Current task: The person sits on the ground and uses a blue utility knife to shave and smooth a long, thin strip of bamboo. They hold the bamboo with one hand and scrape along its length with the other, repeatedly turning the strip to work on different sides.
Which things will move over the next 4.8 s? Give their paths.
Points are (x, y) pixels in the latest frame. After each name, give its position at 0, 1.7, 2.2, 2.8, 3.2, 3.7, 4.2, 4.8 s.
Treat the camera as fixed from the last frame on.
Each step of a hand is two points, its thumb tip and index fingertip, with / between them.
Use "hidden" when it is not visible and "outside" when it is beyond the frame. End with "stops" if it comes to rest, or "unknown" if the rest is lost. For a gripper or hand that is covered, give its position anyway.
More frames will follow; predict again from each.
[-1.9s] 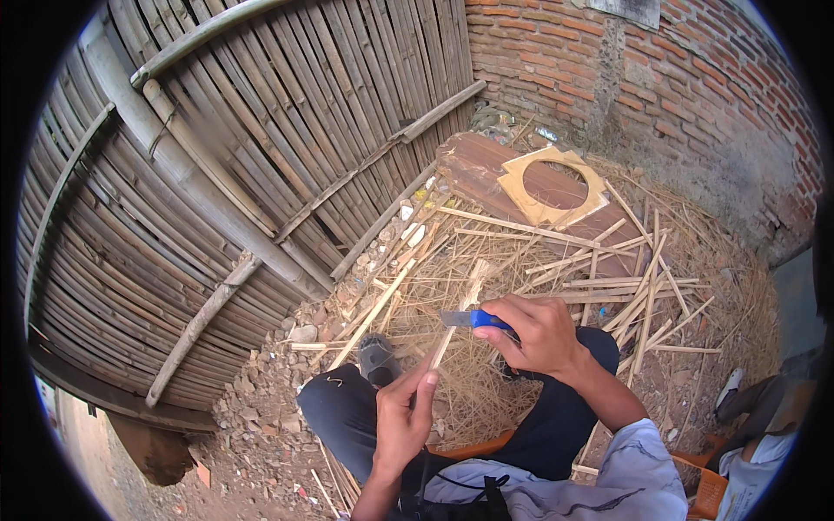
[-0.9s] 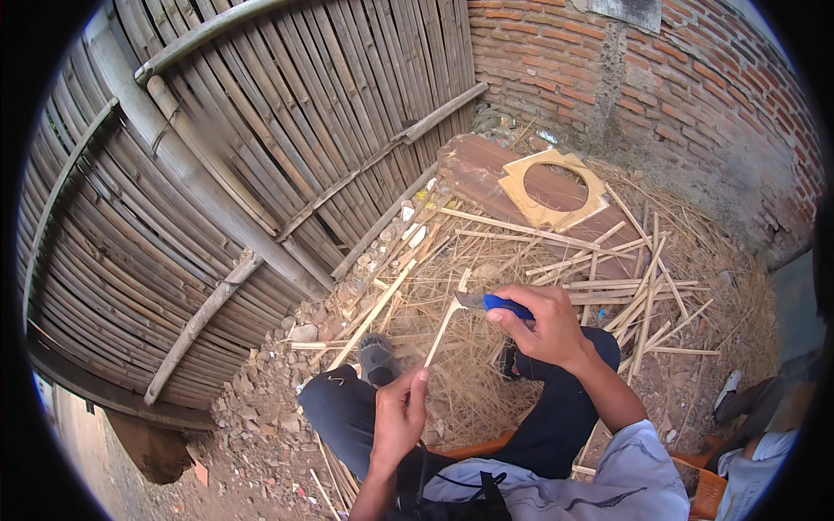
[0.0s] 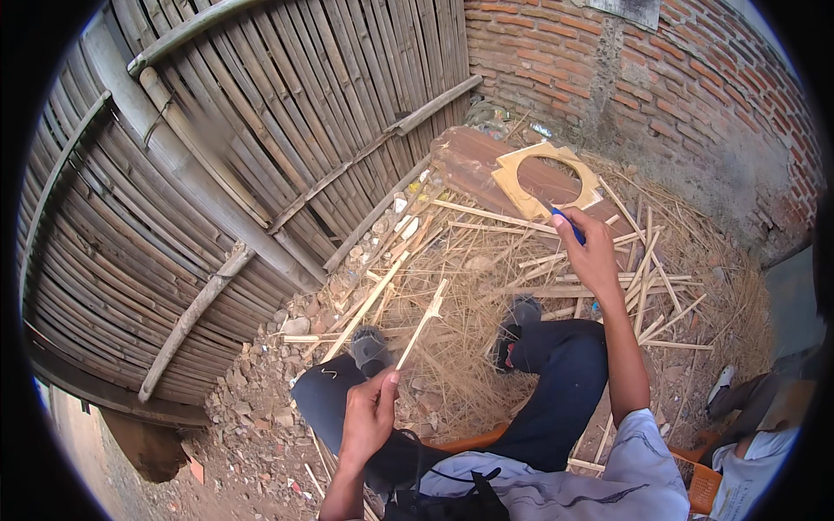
blue utility knife: (562, 219) (481, 302) (492, 284) (574, 236) (474, 305) (514, 260) (534, 260) (494, 297)
long thin bamboo strip: (396, 371) (422, 369) (415, 369) (380, 365) (315, 285) (469, 136) (563, 212) (528, 207)
left hand: (396, 377)/(404, 371) (420, 368)/(437, 368) (412, 367)/(433, 371) (385, 360)/(396, 364) (406, 309)/(401, 305) (459, 326)/(437, 297) (467, 306)/(456, 286) (451, 318)/(471, 336)
right hand: (555, 218)/(558, 220) (480, 316)/(487, 299) (487, 296)/(498, 281) (561, 240)/(561, 233) (473, 319)/(474, 303) (488, 274)/(475, 281) (500, 272)/(491, 280) (475, 302)/(476, 307)

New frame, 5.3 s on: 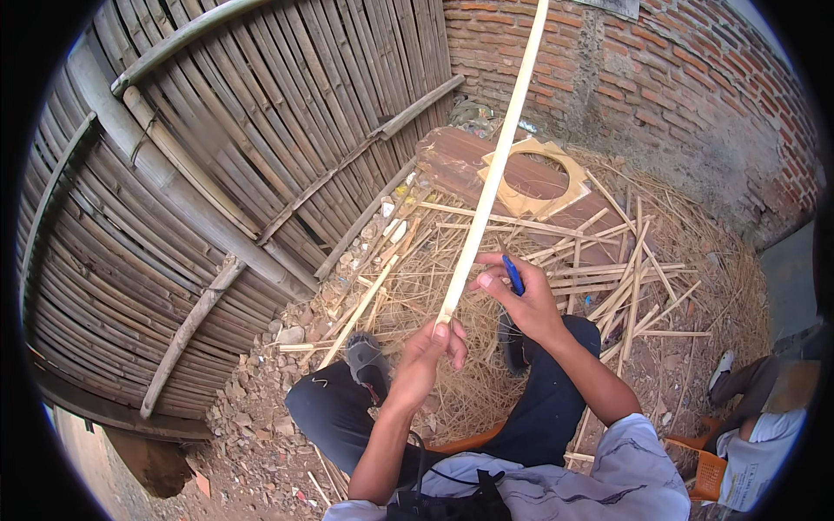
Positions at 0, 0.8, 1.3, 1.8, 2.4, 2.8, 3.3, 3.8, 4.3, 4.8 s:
blue utility knife: (512, 270) (478, 299) (460, 322) (463, 318) (524, 249) (514, 248) (492, 252) (473, 275) (435, 337) (437, 337)
long thin bamboo strip: (499, 163) (500, 165) (484, 166) (498, 167) (518, 188) (493, 203) (491, 183) (458, 167) (435, 167) (441, 165)
left hand: (444, 321)/(464, 335) (459, 326)/(458, 330) (454, 322)/(454, 330) (434, 316)/(443, 353) (429, 343)/(430, 378) (414, 354)/(417, 389) (427, 348)/(434, 367) (417, 332)/(430, 347) (451, 337)/(435, 325) (445, 331)/(441, 334)
right hand: (482, 279)/(477, 264) (469, 311)/(474, 295) (459, 337)/(464, 315) (464, 330)/(469, 310) (514, 258)/(523, 247) (493, 256)/(491, 249) (454, 278)/(454, 267) (462, 290)/(467, 275) (440, 349)/(442, 328) (446, 346)/(447, 329)

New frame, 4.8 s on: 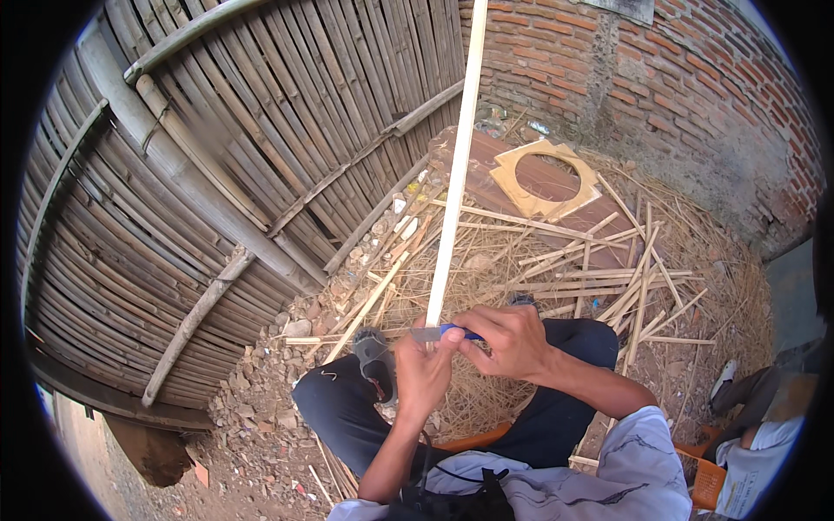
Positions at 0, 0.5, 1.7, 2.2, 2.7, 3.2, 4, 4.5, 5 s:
blue utility knife: (450, 333) (471, 299) (452, 339) (511, 253) (471, 307) (451, 334) (501, 269) (535, 249) (462, 322)
long thin bamboo strip: (459, 163) (469, 167) (473, 168) (510, 179) (491, 178) (477, 170) (505, 170) (473, 175) (476, 172)
left hand: (457, 327)/(452, 331) (454, 336)/(451, 349) (468, 341)/(450, 356) (446, 354)/(437, 383) (449, 356)/(442, 371) (461, 343)/(453, 351) (429, 365)/(435, 379) (429, 345)/(438, 347) (465, 343)/(450, 336)
right hand: (458, 343)/(459, 325) (483, 289)/(493, 275) (457, 348)/(459, 329) (498, 271)/(509, 254) (466, 322)/(475, 302) (454, 344)/(463, 320) (492, 283)/(505, 265) (511, 259)/(520, 259) (459, 337)/(468, 314)

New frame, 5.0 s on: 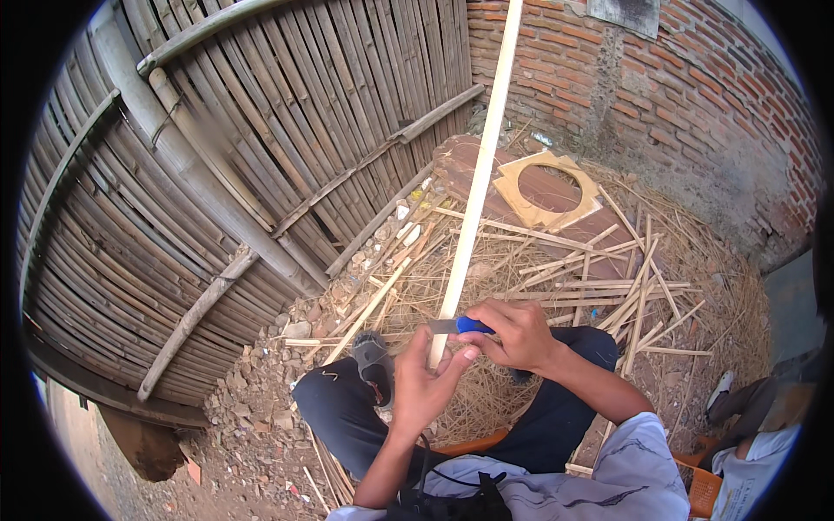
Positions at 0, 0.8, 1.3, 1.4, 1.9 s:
blue utility knife: (464, 326) (472, 316) (527, 240) (537, 228) (528, 212)
long thin bamboo strip: (481, 180) (494, 178) (507, 206) (507, 216) (452, 206)
left hand: (467, 346)/(452, 339) (446, 338)/(449, 345) (438, 372)/(443, 386) (434, 382)/(439, 394) (415, 372)/(416, 392)
right hand: (461, 340)/(470, 318) (466, 329)/(479, 309) (516, 250)/(525, 241) (532, 228)/(539, 223) (523, 220)/(520, 214)

